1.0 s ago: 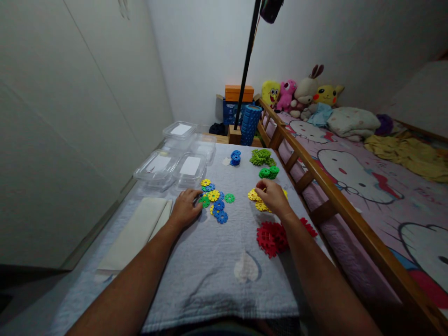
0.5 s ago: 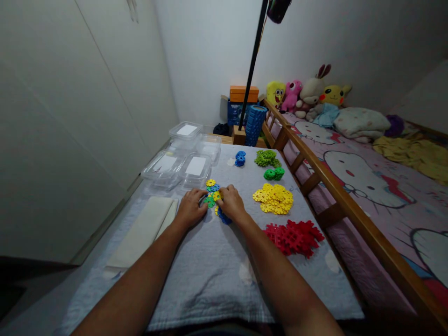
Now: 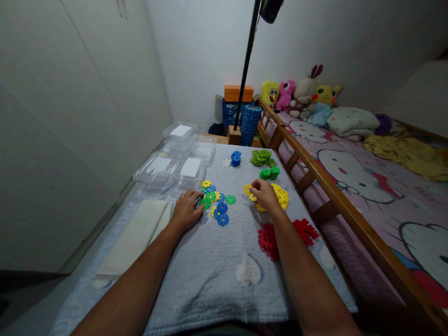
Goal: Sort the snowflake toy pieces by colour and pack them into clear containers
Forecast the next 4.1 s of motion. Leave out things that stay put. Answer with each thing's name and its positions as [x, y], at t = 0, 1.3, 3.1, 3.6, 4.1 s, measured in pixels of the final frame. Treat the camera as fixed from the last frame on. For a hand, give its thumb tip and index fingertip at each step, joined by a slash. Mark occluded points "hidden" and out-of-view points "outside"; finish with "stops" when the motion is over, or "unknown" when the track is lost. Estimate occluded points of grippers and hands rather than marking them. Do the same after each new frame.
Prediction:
blue snowflake piece: [222, 207] [222, 207] [243, 157] [238, 156] [236, 159]
left hand: [202, 205]/[204, 197] [203, 205]/[205, 197] [217, 215]/[210, 193] stops
right hand: [250, 189]/[250, 189] [242, 206]/[241, 204] [242, 152]/[244, 153] [238, 152]/[239, 152] [241, 151]/[244, 152]

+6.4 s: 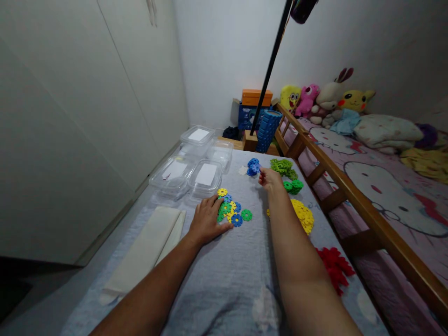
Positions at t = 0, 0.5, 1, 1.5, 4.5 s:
blue snowflake piece: [237, 220] [237, 220] [237, 220] [236, 220] [250, 169]
right hand: [258, 169]/[262, 171] [257, 168]/[259, 168] [247, 182]/[249, 183] [237, 222]/[239, 215] [254, 168]/[254, 166]

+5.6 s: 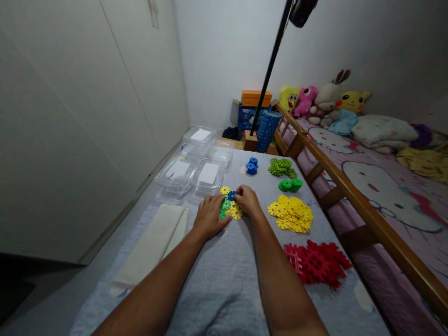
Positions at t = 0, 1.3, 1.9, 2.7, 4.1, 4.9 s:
blue snowflake piece: [232, 196] [254, 162] hidden hidden hidden hidden
blue snowflake piece: [239, 204] [239, 204] [239, 204] [239, 201] [254, 168] [253, 167]
right hand: [236, 196]/[236, 195] [257, 160]/[259, 162] [247, 167]/[257, 165] [241, 204]/[237, 201] [257, 169]/[259, 168] [234, 196]/[234, 196]

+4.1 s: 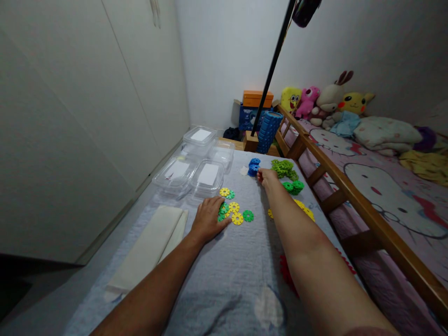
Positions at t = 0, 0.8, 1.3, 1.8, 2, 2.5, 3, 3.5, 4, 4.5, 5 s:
green snowflake piece: [225, 207] [225, 207] [226, 208] [254, 191] [286, 181] [303, 183] [301, 185] [301, 185] [301, 185] hidden hidden
green snowflake piece: [248, 216] [248, 216] [248, 216] [248, 216] [248, 216] [248, 216] [248, 216] [247, 213] [259, 211] [304, 183] [301, 185]
left hand: [229, 218]/[226, 201] [225, 217]/[219, 203] [221, 217]/[220, 201] [221, 216]/[222, 203] [221, 216]/[222, 203] [221, 216]/[223, 204] [222, 215]/[222, 203] [220, 214]/[221, 202] [220, 211]/[222, 202] stops
right hand: [257, 170]/[260, 170] [234, 198]/[233, 198] [228, 211]/[229, 206] [256, 190]/[257, 189] [286, 182]/[289, 182] [304, 183]/[310, 184] [308, 182]/[310, 184] [249, 217]/[245, 213] [263, 211]/[260, 212] [306, 183]/[310, 183] [306, 184]/[311, 184]

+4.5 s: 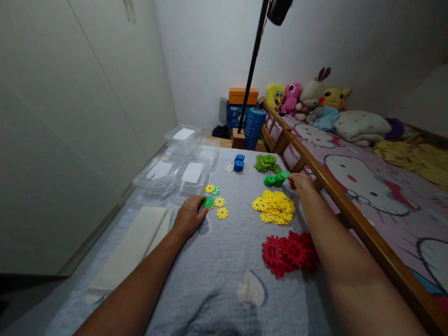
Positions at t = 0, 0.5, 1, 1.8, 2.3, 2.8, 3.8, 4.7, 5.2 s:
yellow snowflake piece: [223, 213] [223, 213] [223, 213] [262, 198] [283, 201] [283, 201] hidden hidden hidden
yellow snowflake piece: [220, 202] [220, 202] [220, 202] [220, 202] [220, 202] [220, 202] [225, 209] [267, 195] hidden
right hand: [287, 175]/[290, 175] [286, 176]/[290, 176] [231, 205]/[230, 201] [265, 199]/[264, 200] [288, 203]/[289, 202] [289, 197]/[289, 198] [229, 207]/[224, 203] [270, 197]/[266, 197] [240, 207]/[236, 205]

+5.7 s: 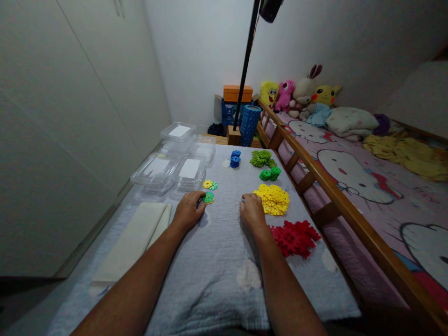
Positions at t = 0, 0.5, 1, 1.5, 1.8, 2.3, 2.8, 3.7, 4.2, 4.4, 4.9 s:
green snowflake piece: [209, 197] [209, 197] [208, 197] [217, 190] [261, 171] [266, 171] [266, 172] [265, 173] hidden hidden hidden
green snowflake piece: [214, 186] [214, 186] [214, 186] [214, 186] [214, 186] [214, 186] [214, 186] [217, 187] [267, 170] stops
right hand: [243, 202]/[241, 200] [240, 201]/[239, 198] [206, 202]/[210, 193] [217, 195]/[218, 188] [260, 176]/[260, 169] [267, 176]/[263, 169] [248, 178]/[246, 169] [218, 190]/[218, 185] [266, 174]/[264, 167] stops

